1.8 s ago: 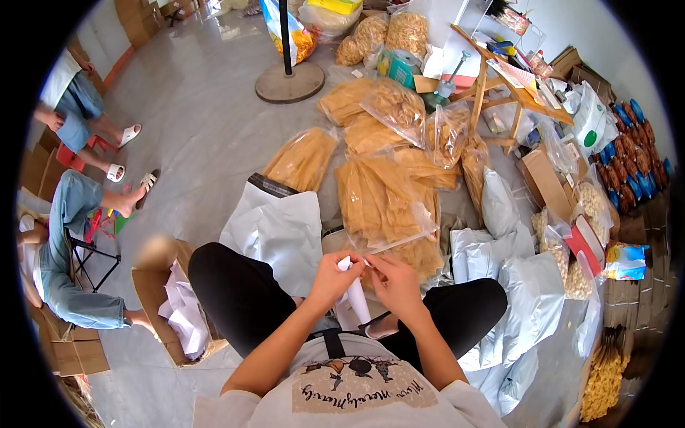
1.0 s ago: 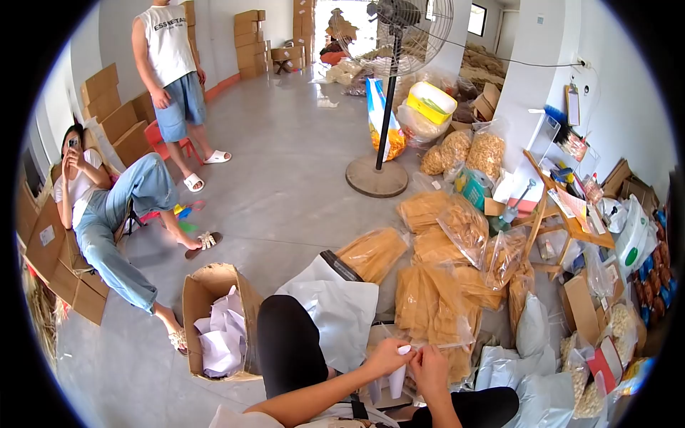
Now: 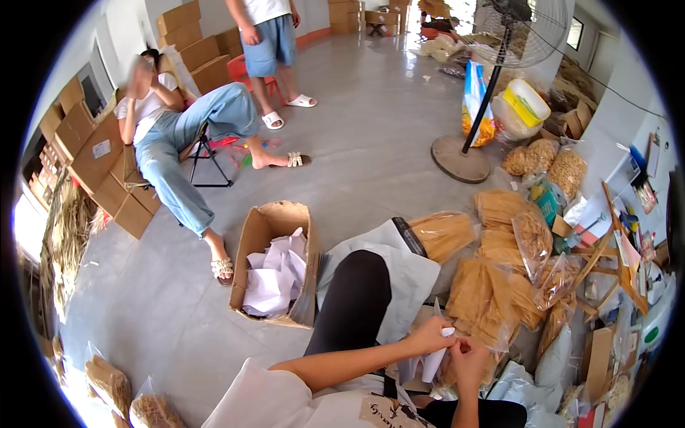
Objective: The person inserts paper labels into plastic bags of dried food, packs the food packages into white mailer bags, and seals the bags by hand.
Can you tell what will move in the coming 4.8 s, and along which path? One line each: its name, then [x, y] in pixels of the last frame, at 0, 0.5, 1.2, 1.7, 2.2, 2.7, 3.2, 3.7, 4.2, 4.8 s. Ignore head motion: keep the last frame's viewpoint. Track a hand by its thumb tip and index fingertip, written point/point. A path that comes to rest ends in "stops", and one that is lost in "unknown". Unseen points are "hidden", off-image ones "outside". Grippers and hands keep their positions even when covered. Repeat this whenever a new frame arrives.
open cardboard box of paper scraps: [275, 265] [278, 263] [301, 228] [411, 162] [433, 172] [443, 178] [457, 175] [449, 180] stops
printed orange and white label: [441, 326] [439, 339] [441, 360] [443, 342] [437, 329] [454, 325] [491, 314] [505, 329] [481, 338] [482, 337]
white label backing paper: [435, 356] [294, 242] [298, 232] [384, 168] [422, 171] [414, 163] [445, 192] [467, 351] [449, 368] [464, 346]
left hand: [455, 340]/[451, 339] [303, 251]/[289, 251] [340, 234]/[337, 226] [427, 181]/[429, 177] [454, 193]/[454, 193] [453, 183]/[453, 182] [481, 206]/[484, 197] [497, 341]/[494, 340] [469, 349]/[466, 352] [483, 322]/[481, 325]
right hand: [457, 343]/[456, 342] [476, 343]/[474, 343] [468, 370]/[467, 369] [465, 355]/[466, 355] [463, 342]/[462, 342] [472, 341]/[470, 341] [497, 338]/[496, 337] [504, 343]/[504, 343] [477, 354]/[477, 356] [491, 342]/[493, 337]

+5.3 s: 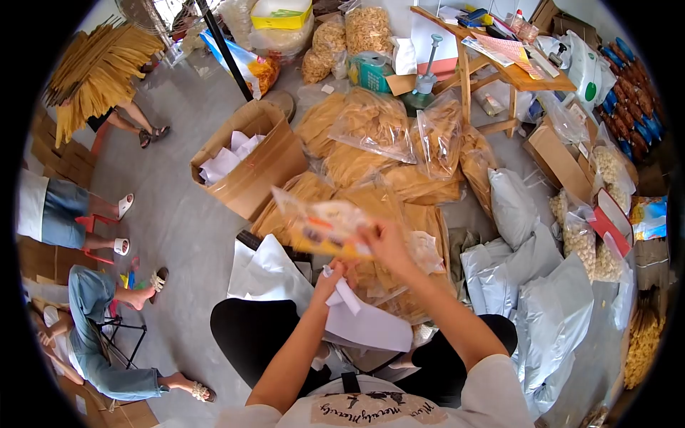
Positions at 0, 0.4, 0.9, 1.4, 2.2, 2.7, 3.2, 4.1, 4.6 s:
printed orange and white label: [323, 226] [356, 208] [368, 226] [362, 234] stops
white label backing paper: [359, 316] [326, 239] [341, 264] [336, 277] [331, 300] [309, 302] [302, 312] [326, 321] [351, 335]
left hand: [344, 265]/[347, 258] [306, 240]/[304, 241] [329, 272]/[323, 272] [327, 283]/[323, 282] [333, 304]/[330, 298] [336, 300]/[338, 291] [336, 300]/[332, 297] [309, 293]/[310, 297] [335, 324]/[333, 326]
right hand: [362, 230]/[364, 228] [367, 198]/[371, 200] [390, 219]/[398, 206] [375, 222]/[388, 207] [337, 270]/[334, 254] [333, 268]/[328, 250] [375, 228]/[385, 209] [326, 347]/[323, 318] [365, 304]/[357, 305]

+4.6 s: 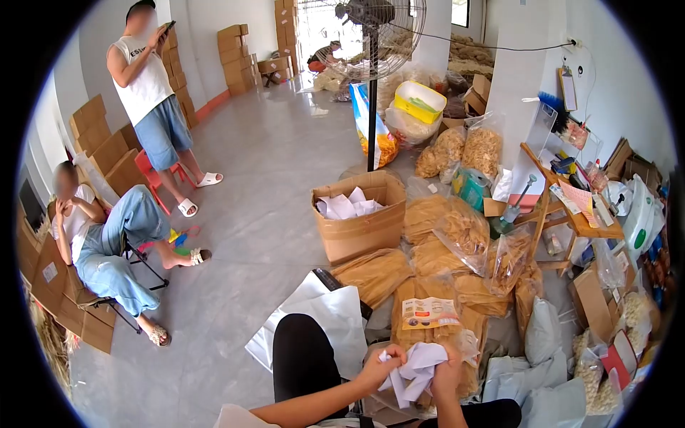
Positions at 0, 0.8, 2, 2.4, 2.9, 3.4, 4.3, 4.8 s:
white label backing paper: [415, 371] [374, 374] [414, 370] [399, 395] [390, 396] [390, 344] [336, 209] hidden
left hand: [404, 360]/[403, 362] [400, 356]/[409, 337] [442, 364]/[450, 362] [430, 387]/[437, 384] [403, 385]/[410, 382] [395, 337]/[395, 333] [408, 361]/[402, 352] [389, 380]/[389, 373]
right hand: [438, 350]/[434, 348] [396, 362]/[404, 341] [408, 407]/[459, 374] [405, 416]/[439, 383] [390, 402]/[401, 381] [386, 365]/[412, 333] [455, 358]/[471, 352] [435, 371]/[447, 356]

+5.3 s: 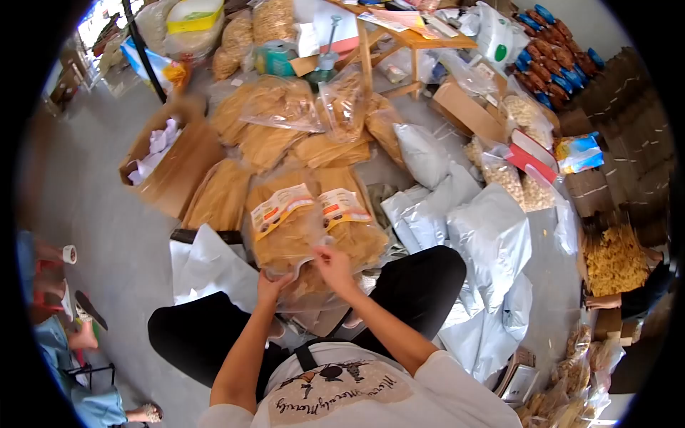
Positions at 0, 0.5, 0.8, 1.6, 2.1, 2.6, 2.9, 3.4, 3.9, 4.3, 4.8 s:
printed orange and white label: [281, 210] [280, 217] [276, 214] [275, 216] [283, 239] [298, 277] [344, 318] [343, 336] stops
clear bag of dried tofu sheets: [285, 223] [286, 233] [280, 231] [284, 236] [272, 169] [277, 306] [322, 339] [325, 300] stops
white mailer bag: [212, 267] [210, 272] [212, 274] [213, 269] [137, 180] [126, 206] [222, 243] [246, 288] [282, 238] [308, 173] [311, 164]
left hand: [295, 277]/[276, 264] [262, 302]/[250, 295] [278, 307]/[260, 286] [212, 245]/[214, 246] [87, 168]/[87, 168] [109, 163]/[107, 173] [314, 315]/[312, 305] [319, 349]/[314, 340] [191, 308]/[191, 290] [205, 157]/[204, 169] [235, 164]/[238, 142]
right hand: [319, 254]/[316, 248] [332, 266]/[331, 257] [329, 260]/[312, 241] [311, 216]/[305, 213] [304, 77]/[295, 87] [334, 375]/[317, 377] [347, 404]/[344, 396] [333, 296]/[310, 282] [394, 223]/[383, 208] [430, 176]/[427, 169] [387, 168]/[380, 161]

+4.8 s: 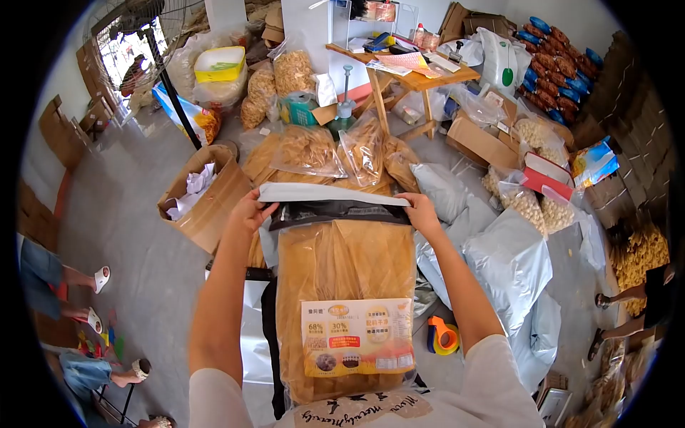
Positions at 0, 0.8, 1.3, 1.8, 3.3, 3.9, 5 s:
clear bag of dried tofu sheets: [346, 308] [346, 308] [346, 308] [319, 275] hidden hidden hidden
white mailer bag: [334, 205] [341, 238] [336, 272] [319, 264] [337, 299] [326, 310] [308, 320]
left hand: [267, 205]/[270, 187] [274, 251]/[282, 258] [276, 358]/[280, 361] [230, 263]/[234, 244] [307, 389]/[310, 377] [261, 386]/[264, 366] [257, 357]/[251, 351]
right hand: [402, 205]/[395, 200] [425, 253]/[419, 240] [423, 364]/[410, 344] [416, 248]/[406, 234] [409, 331]/[405, 313] [433, 337]/[431, 332] [423, 358]/[414, 337]

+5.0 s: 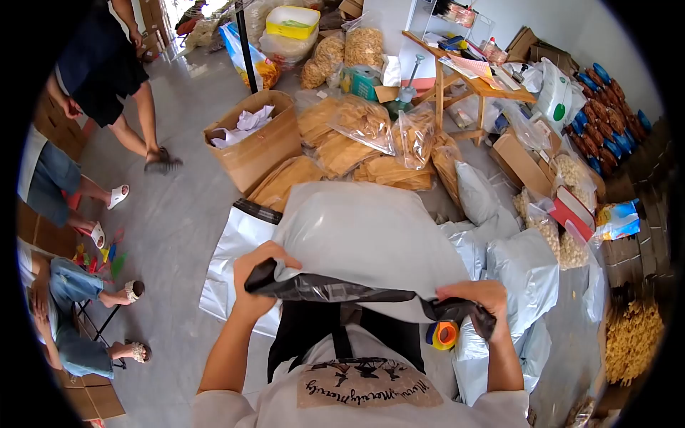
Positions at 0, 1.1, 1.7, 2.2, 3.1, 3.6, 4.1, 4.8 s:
white mailer bag: [364, 248] [354, 269] [352, 266] [343, 263] [342, 260] [343, 256] [347, 264] [357, 273]
left hand: [298, 277]/[291, 271] [283, 342]/[284, 342] [279, 317]/[284, 319] [268, 321]/[275, 319] [265, 315]/[269, 307] [259, 316]/[261, 310] [255, 341]/[236, 335] [249, 339]/[231, 332]
right hand: [456, 314]/[451, 292] [436, 334]/[433, 335] [430, 324]/[429, 332] [341, 324]/[322, 319] [293, 295]/[286, 293] [272, 306]/[276, 306] [407, 264]/[402, 270] [456, 366]/[474, 348]

